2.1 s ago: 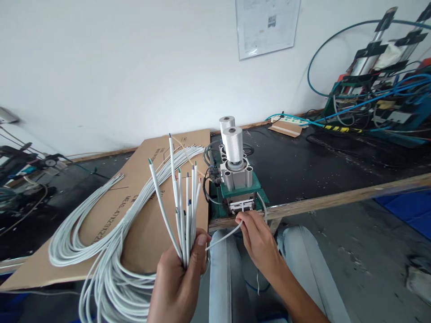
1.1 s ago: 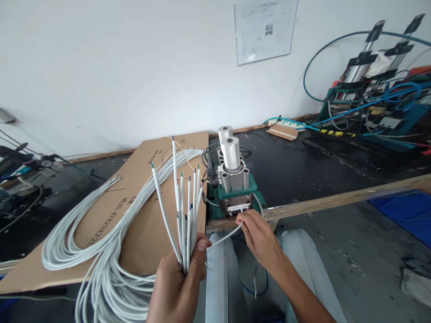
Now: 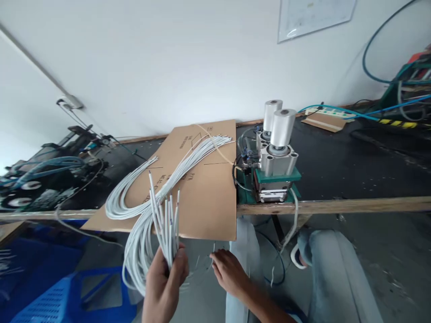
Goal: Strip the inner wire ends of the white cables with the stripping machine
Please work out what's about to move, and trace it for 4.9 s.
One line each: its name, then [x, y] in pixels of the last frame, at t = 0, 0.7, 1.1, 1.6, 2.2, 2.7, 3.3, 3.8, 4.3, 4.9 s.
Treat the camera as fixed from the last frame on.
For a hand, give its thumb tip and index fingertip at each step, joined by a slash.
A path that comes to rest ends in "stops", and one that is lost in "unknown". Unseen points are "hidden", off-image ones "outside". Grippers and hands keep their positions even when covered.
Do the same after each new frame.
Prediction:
bundle of white cables: [168, 238] [195, 228] [201, 231] [218, 236] [204, 241] [207, 242] [224, 246] [224, 247] [207, 245] [206, 246]
single white cable: [210, 265] [218, 271] hidden hidden hidden hidden hidden hidden hidden hidden
single white cable: hidden hidden hidden [233, 231] [221, 287] [225, 289] [235, 296] [234, 302] [219, 293] [221, 289]
left hand: [183, 247]/[184, 253] [203, 238]/[205, 246] [207, 243]/[209, 252] [226, 252]/[221, 259] [216, 248]/[219, 258] [217, 255]/[220, 267] [218, 264]/[222, 274] [226, 263]/[226, 276] [221, 255]/[219, 275] [219, 254]/[219, 276]
right hand: [216, 265]/[210, 264] [225, 272]/[222, 269] [229, 272]/[227, 280] [238, 218]/[238, 233] [218, 267]/[227, 289] [218, 262]/[224, 281] [226, 266]/[245, 281] [225, 265]/[234, 285] [223, 261]/[220, 278] [223, 264]/[220, 281]

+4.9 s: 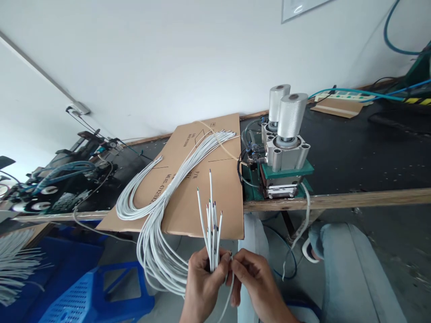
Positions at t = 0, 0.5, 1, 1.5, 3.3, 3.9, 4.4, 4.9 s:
bundle of white cables: [213, 244] [214, 245] [232, 233] [214, 219] hidden hidden [201, 236] [214, 229]
single white cable: [231, 287] [231, 286] [245, 281] [260, 257] [263, 220] [266, 240] [234, 258] hidden
left hand: [228, 251]/[228, 273] [230, 254]/[228, 276] [250, 246]/[243, 262] [231, 221]/[227, 219] unknown
right hand: [232, 262]/[230, 278] [231, 263]/[230, 280] [241, 255]/[240, 274] [272, 243]/[258, 233] [285, 204]/[275, 194] [279, 221]/[271, 212] [240, 254]/[231, 245] [243, 266]/[233, 258]

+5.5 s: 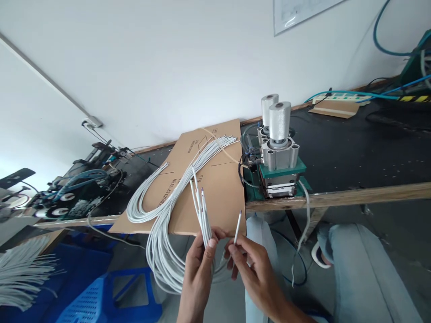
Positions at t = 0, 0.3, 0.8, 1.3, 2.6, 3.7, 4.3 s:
bundle of white cables: [205, 224] [211, 232] [219, 235] [222, 237] [222, 240] [231, 240] [224, 241]
single white cable: [236, 235] [232, 257] [236, 268] [243, 281] [240, 282] [248, 281] [241, 277]
left hand: [217, 237]/[223, 239] [226, 237]/[229, 242] [235, 241]/[236, 253] [234, 247]/[231, 258] [234, 249]/[228, 259] [239, 244]/[231, 260] [236, 242]/[232, 262]
right hand: [227, 247]/[225, 260] [228, 268]/[235, 287] [236, 252]/[233, 260] [240, 256]/[244, 269] [236, 253]/[237, 271] [248, 256]/[247, 268] [242, 252]/[238, 264]

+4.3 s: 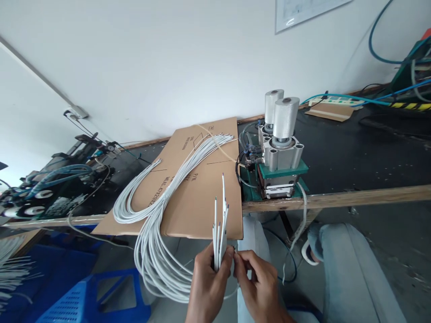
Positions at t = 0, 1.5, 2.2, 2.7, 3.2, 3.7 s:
left hand: [231, 246]/[227, 267] [234, 251]/[230, 263] [232, 247]/[234, 252] [234, 250]/[234, 265] stops
right hand: [238, 256]/[233, 269] [237, 260]/[236, 277] [239, 264]/[235, 277] [237, 265]/[234, 279] [240, 264]/[236, 275] [241, 263]/[237, 274]

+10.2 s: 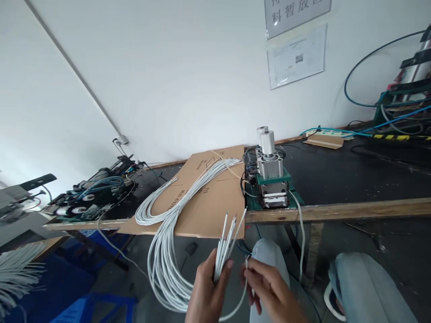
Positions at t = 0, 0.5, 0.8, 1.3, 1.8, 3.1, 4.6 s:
bundle of white cables: [223, 254] [226, 258] [230, 262] [239, 262] [232, 261] [236, 259] [239, 254]
single white cable: [245, 287] [237, 300] [240, 302] [250, 310] [246, 308] [244, 313] [248, 301]
left hand: [230, 256]/[227, 274] [237, 264]/[236, 280] [239, 268]/[238, 283] [237, 280]/[235, 286] [239, 274]/[234, 287] [243, 277]/[236, 286] [248, 265]/[241, 280]
right hand: [244, 265]/[242, 282] [235, 281]/[236, 301] [240, 273]/[239, 291] [243, 279]/[242, 292] [239, 277]/[243, 294] [242, 278]/[240, 294] [245, 271]/[243, 284]

